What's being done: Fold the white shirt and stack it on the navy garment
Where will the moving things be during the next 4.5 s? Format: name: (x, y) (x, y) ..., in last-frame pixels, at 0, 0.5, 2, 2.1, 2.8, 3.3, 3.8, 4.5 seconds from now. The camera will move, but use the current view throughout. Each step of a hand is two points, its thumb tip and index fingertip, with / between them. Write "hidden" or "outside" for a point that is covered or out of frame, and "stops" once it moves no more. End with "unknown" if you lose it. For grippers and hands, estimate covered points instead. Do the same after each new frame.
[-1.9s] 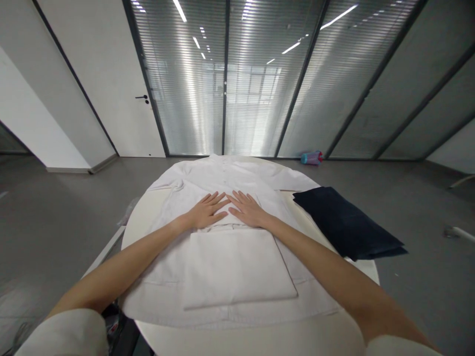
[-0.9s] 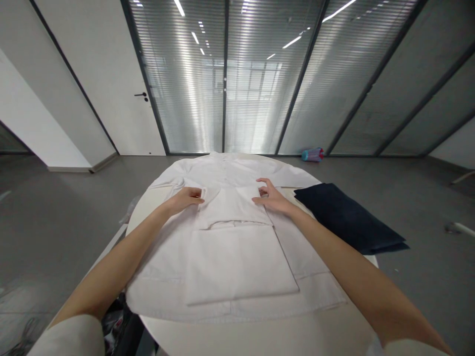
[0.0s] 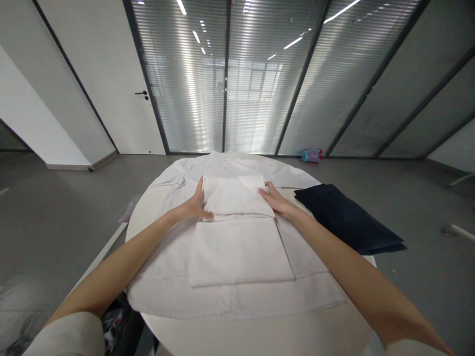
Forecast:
folded white shirt: (237, 225) (237, 221) (243, 242) (242, 243) (236, 243) (236, 243) (241, 242) (240, 241)
left hand: (215, 216)/(203, 176) (215, 208)/(216, 189) (197, 223)/(221, 221) (196, 223)/(220, 221) (233, 245)/(241, 219) (219, 266)/(226, 224) (237, 268)/(259, 268) (236, 271)/(258, 267)
right hand: (256, 189)/(261, 187) (259, 207)/(252, 193) (273, 225)/(267, 224) (271, 223)/(266, 222) (236, 243)/(231, 214) (243, 244)/(243, 214) (249, 222)/(247, 215) (252, 222)/(251, 215)

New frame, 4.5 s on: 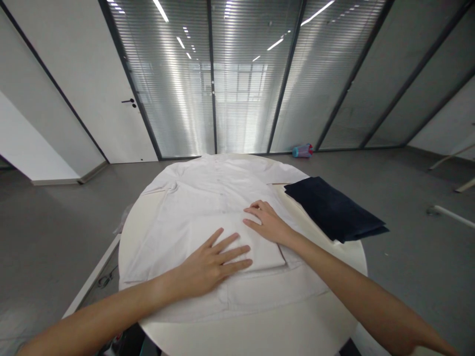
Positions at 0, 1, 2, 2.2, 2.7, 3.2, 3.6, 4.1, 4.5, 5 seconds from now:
folded white shirt: (234, 239) (241, 204) (248, 209) (255, 220) (357, 185) (350, 206) (341, 211) stops
white long-sleeved button shirt: (222, 200) (222, 200) (222, 200) (222, 200) (222, 200) (222, 200) (222, 200) (222, 200) (222, 200) (223, 212)
left hand: (231, 268)/(251, 263) (226, 203)/(231, 197) (223, 211)/(228, 221) (231, 226)/(237, 233) (311, 180)/(326, 182) (317, 206)/(325, 199) (312, 202)/(306, 185) unknown
right hand: (244, 220)/(243, 213) (256, 210)/(256, 203) (285, 182)/(262, 204) (267, 209)/(261, 216) unknown

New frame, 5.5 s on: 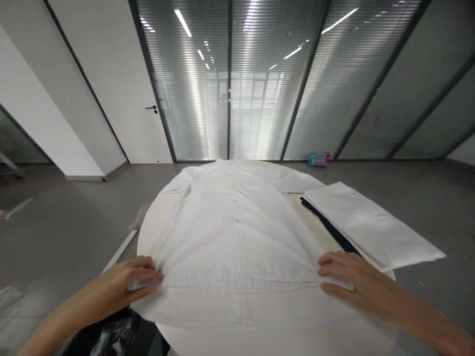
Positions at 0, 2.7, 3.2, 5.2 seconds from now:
right hand: (322, 283)/(316, 275) (258, 260)/(250, 238) (261, 245)/(254, 235) (296, 227)/(285, 230)

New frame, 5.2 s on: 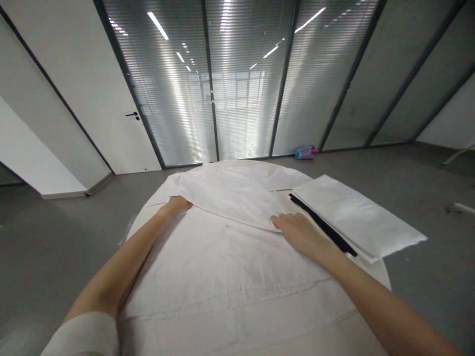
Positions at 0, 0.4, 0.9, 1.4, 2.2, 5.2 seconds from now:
left hand: (194, 200)/(196, 195) (190, 202)/(191, 200) (193, 202)/(192, 201) (184, 194)/(179, 200) (200, 189)/(197, 185) (203, 193)/(202, 187)
right hand: (287, 226)/(277, 229) (272, 220)/(273, 219) (281, 213)/(280, 213) (257, 223)/(256, 209) (258, 232)/(256, 212) unknown

